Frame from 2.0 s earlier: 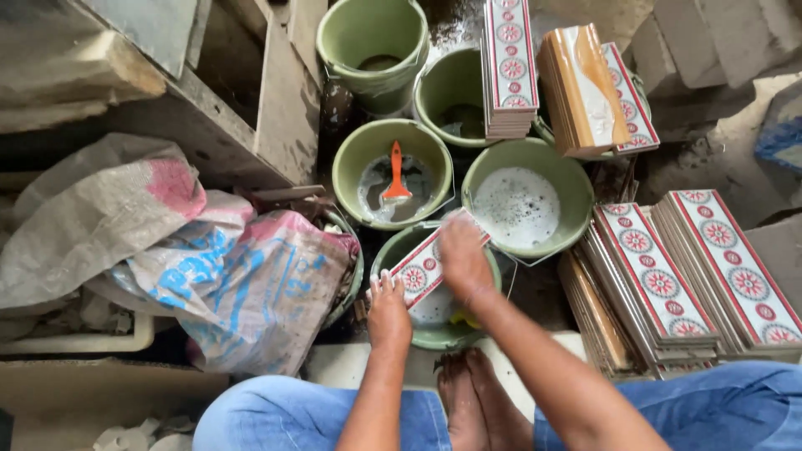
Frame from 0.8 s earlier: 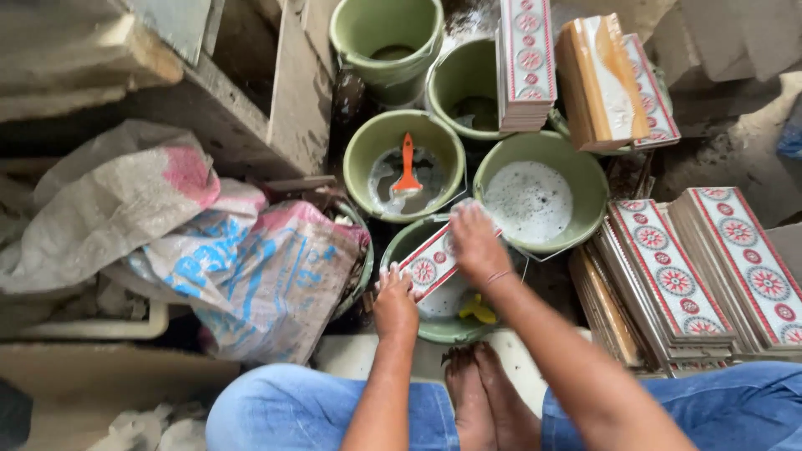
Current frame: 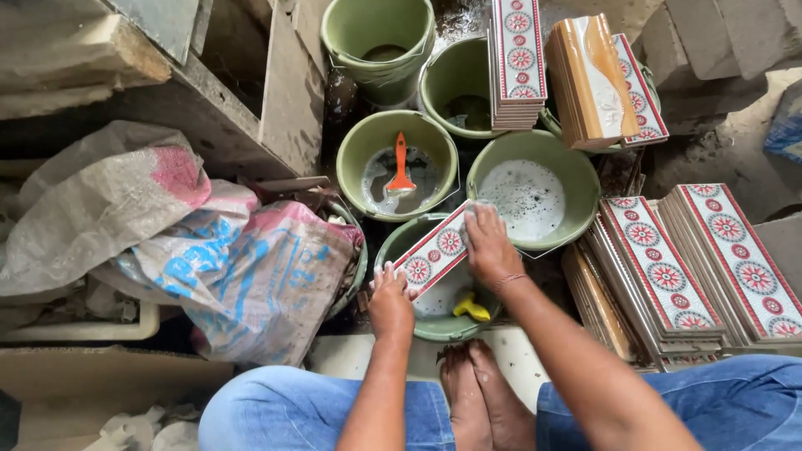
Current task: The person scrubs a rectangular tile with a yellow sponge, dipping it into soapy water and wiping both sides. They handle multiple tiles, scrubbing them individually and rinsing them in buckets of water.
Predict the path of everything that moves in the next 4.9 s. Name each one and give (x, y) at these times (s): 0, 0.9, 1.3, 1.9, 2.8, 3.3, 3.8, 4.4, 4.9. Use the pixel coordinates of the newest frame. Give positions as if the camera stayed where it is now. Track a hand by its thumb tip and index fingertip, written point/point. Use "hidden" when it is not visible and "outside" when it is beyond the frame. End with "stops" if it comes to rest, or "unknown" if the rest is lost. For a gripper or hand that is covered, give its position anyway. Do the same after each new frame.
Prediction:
gray soapy scrubbing pad: (474, 217) (439, 225) (457, 221) (432, 253) (451, 235) (476, 213) (470, 219) (418, 245) (416, 254)
left hand: (412, 295)/(403, 275) (410, 300)/(402, 275) (411, 299)/(402, 275) (412, 300)/(402, 276) (413, 299)/(402, 273) (412, 300)/(390, 263) (410, 302)/(370, 266) (407, 279)/(403, 273) (403, 280)/(402, 270)
right hand: (463, 246)/(458, 222) (440, 251)/(427, 230) (450, 255)/(440, 230) (442, 277)/(418, 260) (450, 261)/(437, 238) (467, 245)/(460, 219) (459, 250)/(458, 223) (432, 264)/(406, 250) (430, 265)/(404, 257)

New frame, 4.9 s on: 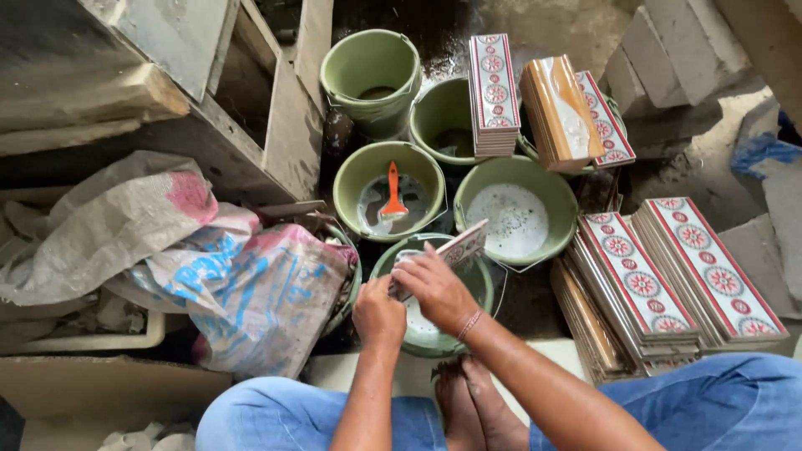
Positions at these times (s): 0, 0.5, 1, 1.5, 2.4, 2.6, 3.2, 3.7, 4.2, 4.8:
gray soapy scrubbing pad: (406, 261) (414, 256) (425, 246) (474, 231) (433, 244) (433, 246) (479, 223) (456, 230) (417, 250) (412, 247)
left hand: (395, 288)/(393, 278) (395, 289)/(395, 277) (402, 289)/(394, 277) (402, 286)/(396, 277) (405, 283)/(399, 278) (404, 282)/(399, 278) (407, 282)/(400, 276) (410, 278)/(377, 244) stops
right hand: (418, 270)/(394, 263) (424, 266)/(403, 261) (430, 262)/(411, 256) (439, 256)/(424, 248) (452, 256)/(442, 244) (455, 254)/(443, 243) (484, 243)/(478, 225) (469, 246)/(456, 236) (439, 259)/(417, 254) (437, 260)/(418, 255)

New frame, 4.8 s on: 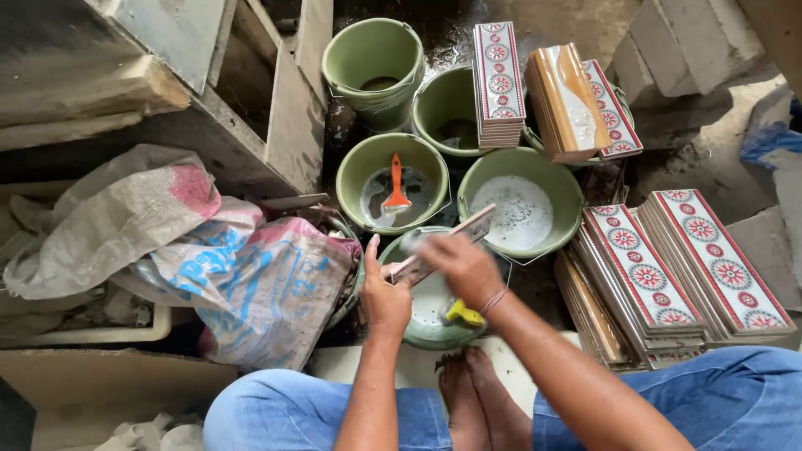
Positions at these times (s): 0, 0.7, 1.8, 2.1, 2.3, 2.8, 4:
red and white patterned rectangular tile: (441, 248) (445, 258) (430, 277) (429, 273) (426, 278) (425, 279) (426, 251)
gray soapy scrubbing pad: (416, 243) (478, 214) (455, 245) (448, 243) (420, 264) (436, 255) (413, 240)
left hand: (409, 277)/(376, 239) (407, 298)/(415, 291) (421, 278)/(424, 272) (424, 281)/(423, 273) (418, 281)/(423, 278) (419, 279)/(424, 270) (388, 262)/(377, 252)
right hand: (440, 256)/(422, 252) (478, 223)/(473, 208) (458, 262)/(447, 249) (452, 266)/(438, 252) (437, 281)/(419, 268) (448, 271)/(432, 258) (427, 254)/(417, 241)

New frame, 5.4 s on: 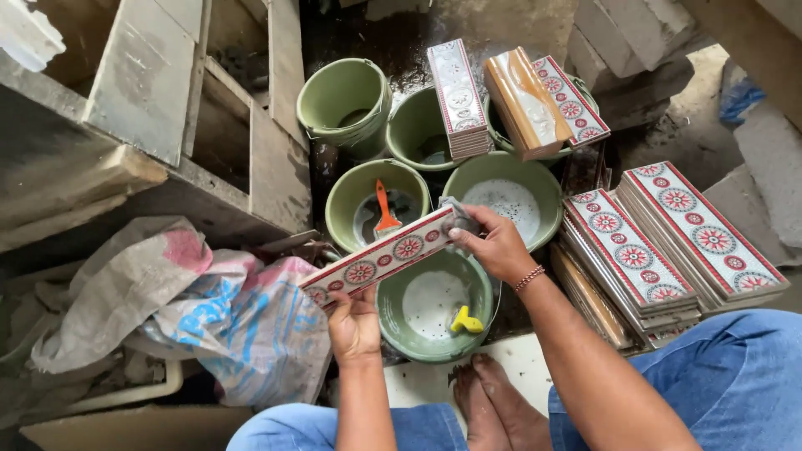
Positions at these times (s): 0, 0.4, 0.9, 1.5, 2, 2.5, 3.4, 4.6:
red and white patterned rectangular tile: (380, 258) (422, 267) (420, 297) (403, 268) (407, 272) (419, 273) stops
gray soapy scrubbing pad: (457, 223) (448, 239) (410, 272) (441, 265) (457, 289) (444, 278) (422, 261) (429, 251)
left hand: (336, 286)/(332, 268) (419, 294)/(412, 292) (411, 287)/(416, 291) (385, 280)/(370, 257) (382, 292)/(369, 289) (389, 302)/(376, 297) (419, 313)/(386, 291) (422, 313)/(389, 292)
right hand: (454, 224)/(457, 200) (453, 247)/(447, 236) (431, 281)/(406, 276) (439, 269)/(429, 253) (446, 284)/(456, 272) (434, 308)/(432, 310) (432, 278)/(423, 254) (420, 269)/(421, 262)

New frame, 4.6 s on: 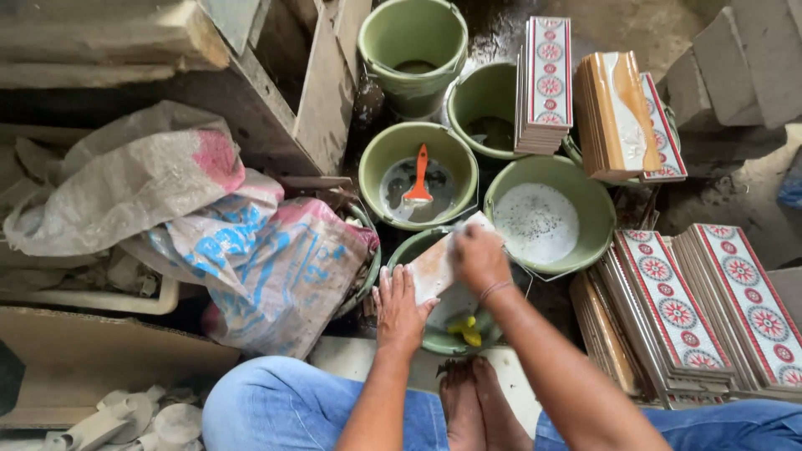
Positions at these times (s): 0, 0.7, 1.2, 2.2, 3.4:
gray soapy scrubbing pad: (461, 238) (468, 221) (476, 215) (429, 254) (485, 242)
right hand: (446, 253)/(450, 247) (460, 246)/(453, 225) (467, 228)/(469, 220) (434, 273)/(433, 269) (477, 253)/(475, 243)

